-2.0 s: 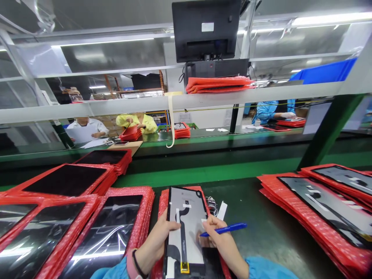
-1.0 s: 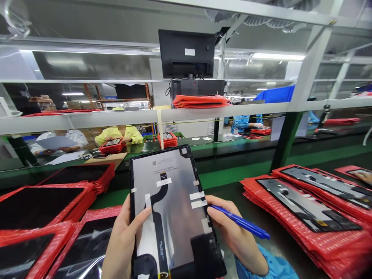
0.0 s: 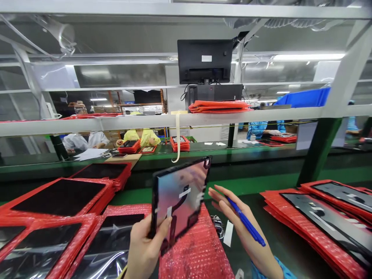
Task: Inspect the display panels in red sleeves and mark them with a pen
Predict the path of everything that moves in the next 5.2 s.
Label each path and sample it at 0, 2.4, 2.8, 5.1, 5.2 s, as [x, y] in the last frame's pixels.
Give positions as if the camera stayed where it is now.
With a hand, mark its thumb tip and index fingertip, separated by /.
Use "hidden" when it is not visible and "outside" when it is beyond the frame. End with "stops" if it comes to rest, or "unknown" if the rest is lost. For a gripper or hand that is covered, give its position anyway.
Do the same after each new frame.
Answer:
blue pen: [245, 222] [265, 259] [259, 263] [253, 227] [250, 225]
display panel with protective film: [181, 203] [174, 231] [175, 242] [199, 236] [200, 235]
left hand: [172, 216]/[173, 216] [131, 206]/[127, 202] [129, 201]/[130, 200] unknown
right hand: [222, 202]/[214, 190] [222, 241]/[213, 236] [218, 248]/[218, 265] [230, 216]/[237, 214] [227, 214]/[234, 210]

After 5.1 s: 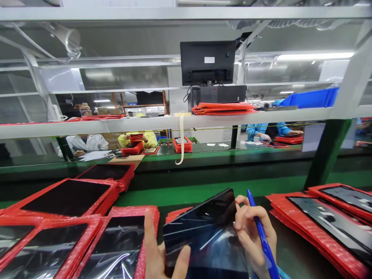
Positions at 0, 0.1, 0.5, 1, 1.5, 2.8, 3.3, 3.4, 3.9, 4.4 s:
blue pen: [262, 232] [259, 230] [255, 226] [253, 225] [253, 217] [235, 213] [232, 222] [231, 223] [243, 242] [231, 270]
display panel with protective film: [205, 240] [206, 240] [211, 240] [209, 240] [202, 244] [208, 255] [195, 266] [196, 265] [199, 267] [199, 267]
red bubble-wrap sleeve: [176, 215] [176, 215] [176, 215] [176, 215] [176, 215] [176, 215] [176, 215] [176, 215] [176, 215] [208, 259]
right hand: [237, 221]/[245, 219] [234, 219]/[241, 215] [234, 216]/[241, 211] [229, 214]/[237, 208] [230, 209]/[238, 208] [218, 209]/[224, 199] [220, 213]/[221, 216] [218, 216]/[219, 219] [225, 226]/[222, 221] [215, 255]/[210, 251]

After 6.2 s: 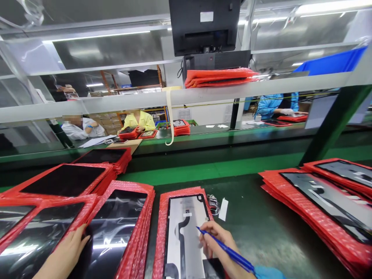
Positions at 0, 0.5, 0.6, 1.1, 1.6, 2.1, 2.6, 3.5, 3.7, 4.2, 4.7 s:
blue pen: [227, 250] [223, 249] [223, 248] [228, 239] [229, 237] [257, 218] [253, 204] [255, 215] [267, 215] [261, 215] [254, 219]
display panel with protective film: [189, 236] [189, 236] [189, 236] [189, 236] [191, 236] [185, 208] [181, 198] [192, 183] [190, 182] [189, 187] [190, 185]
red bubble-wrap sleeve: [115, 232] [110, 226] stops
left hand: [84, 235]/[89, 232] [153, 250]/[154, 241] [158, 252]/[157, 241] [161, 242]/[161, 227] [184, 225]/[182, 217] [171, 191]/[167, 179] [160, 179]/[155, 166] [185, 210]/[162, 168] [184, 207]/[162, 168] [172, 207]/[166, 172] [177, 200]/[151, 169]
right hand: [204, 233]/[201, 236] [202, 246]/[214, 258] [203, 248]/[215, 258] [201, 232]/[213, 246] [204, 229]/[213, 244] [231, 199]/[223, 200] [215, 185]/[208, 178] [218, 185]/[220, 174] [229, 185]/[223, 176] [226, 191]/[221, 181] [220, 183]/[227, 198]

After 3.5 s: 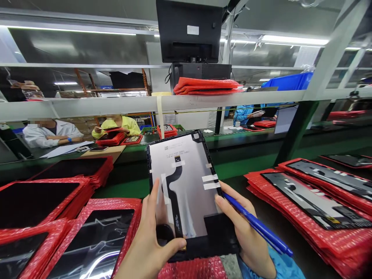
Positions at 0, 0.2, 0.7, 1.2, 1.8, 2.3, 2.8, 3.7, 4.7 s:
blue pen: [256, 224] [267, 223] [259, 222] [254, 227] [237, 213] [233, 214] [232, 212] [240, 214] [264, 235]
display panel with protective film: [189, 195] [187, 194] [187, 200] [187, 197] [168, 209] [170, 210] [167, 210] [179, 211] [197, 207]
left hand: [182, 227]/[155, 180] [182, 222]/[155, 180] [168, 225]/[160, 185] [173, 216]/[142, 183] [151, 203]/[144, 188] [156, 207]/[150, 195] [152, 207]/[147, 196] [164, 227]/[185, 212] [142, 201]/[137, 200]
right hand: [216, 195]/[217, 182] [228, 194]/[220, 185] [224, 200]/[218, 189] [217, 192]/[225, 207] [205, 191]/[203, 180] [198, 193]/[200, 197] [199, 194]/[200, 189] [227, 211]/[192, 194] [244, 237]/[212, 209]

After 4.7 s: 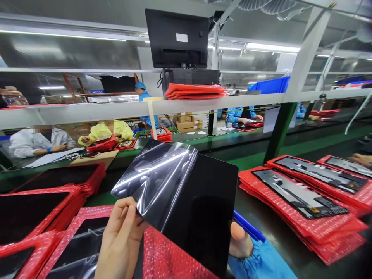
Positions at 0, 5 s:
blue pen: [249, 226] [230, 203]
display panel with protective film: [189, 205] [181, 227]
left hand: [135, 204]/[131, 203] [163, 238]/[137, 204]
right hand: [230, 229]/[203, 207] [205, 190]/[212, 182]

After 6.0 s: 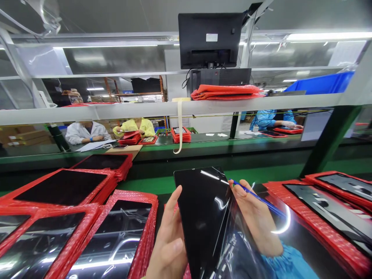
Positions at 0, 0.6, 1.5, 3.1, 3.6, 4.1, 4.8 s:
blue pen: [259, 198] [263, 201] [248, 210] [231, 257] [237, 262] [243, 267] [230, 260]
display panel with protective film: [209, 226] [209, 227] [200, 242] [195, 228] [151, 234] [113, 240] [110, 249]
red bubble-wrap sleeve: [168, 220] [168, 220] hidden [194, 224] [154, 231] [118, 238] [114, 247]
left hand: [181, 236]/[180, 189] [171, 212]/[170, 181] [172, 209]/[168, 198] unknown
right hand: [238, 188]/[244, 185] [240, 187]/[246, 183] [229, 193]/[230, 191] [214, 251]/[207, 239] unknown

